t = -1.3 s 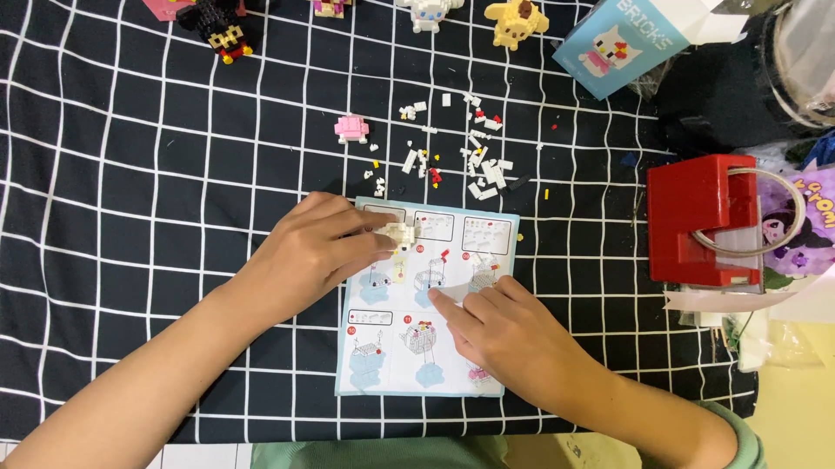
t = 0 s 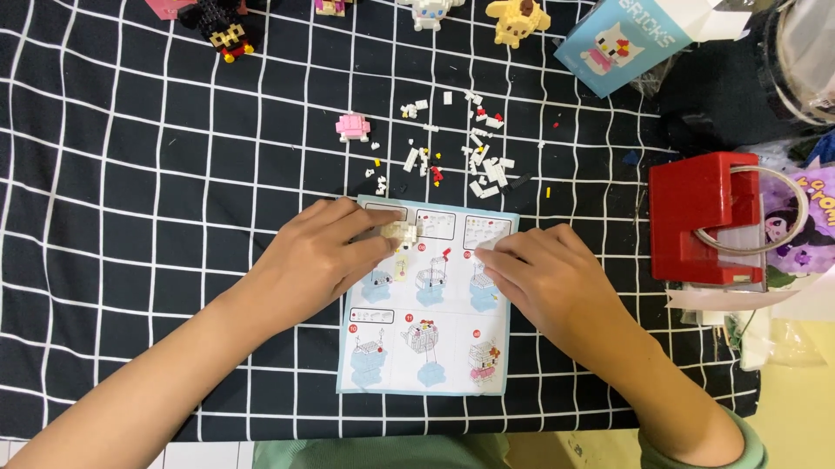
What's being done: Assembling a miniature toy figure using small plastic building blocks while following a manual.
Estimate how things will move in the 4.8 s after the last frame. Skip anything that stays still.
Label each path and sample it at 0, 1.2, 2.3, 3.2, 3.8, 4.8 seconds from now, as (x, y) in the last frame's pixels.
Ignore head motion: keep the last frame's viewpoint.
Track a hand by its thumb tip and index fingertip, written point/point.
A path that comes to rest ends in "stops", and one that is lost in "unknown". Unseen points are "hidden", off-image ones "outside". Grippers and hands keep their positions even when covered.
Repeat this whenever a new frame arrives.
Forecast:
left hand: (387, 251)/(387, 248) (388, 255)/(389, 244) (396, 256)/(392, 240) (394, 258)/(390, 246) (397, 260)/(396, 247) (396, 265)/(392, 256)
right hand: (491, 270)/(480, 254) (486, 272)/(483, 260) (486, 268)/(480, 256) (493, 266)/(487, 258) (477, 265)/(471, 255) (485, 255)/(479, 238)

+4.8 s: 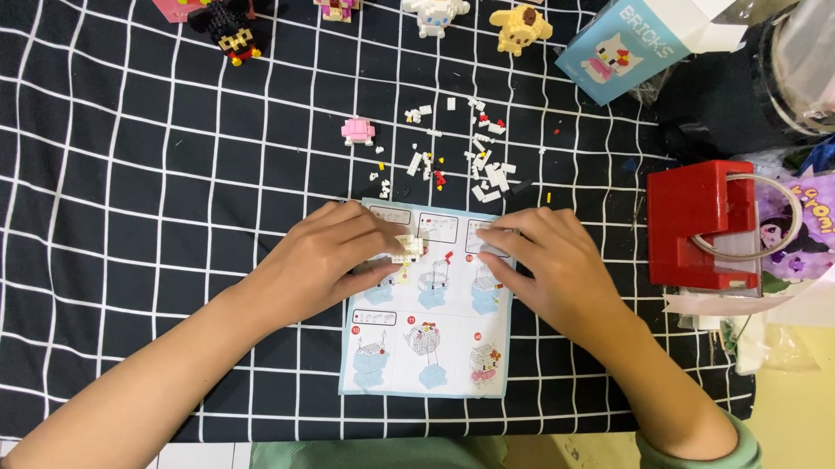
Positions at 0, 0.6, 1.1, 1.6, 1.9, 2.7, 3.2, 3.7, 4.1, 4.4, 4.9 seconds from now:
white brick cat head: (408, 249) (409, 247) (417, 262) (427, 271) (424, 271) (382, 210) (386, 214) stops
left hand: (400, 267)/(396, 258) (399, 268)/(402, 253) (411, 280)/(420, 261) (423, 286)/(430, 265) (423, 290)/(430, 268) (376, 231)/(376, 208) (381, 237)/(380, 214) (381, 241)/(382, 218) (381, 244)/(376, 215) (383, 247)/(377, 219) (383, 246)/(375, 212)
right hand: (487, 258)/(481, 242) (504, 259)/(499, 243) (476, 273)/(467, 253) (442, 286)/(433, 262) (442, 283)/(436, 254) (449, 342)/(442, 302) (449, 342)/(437, 297) stops

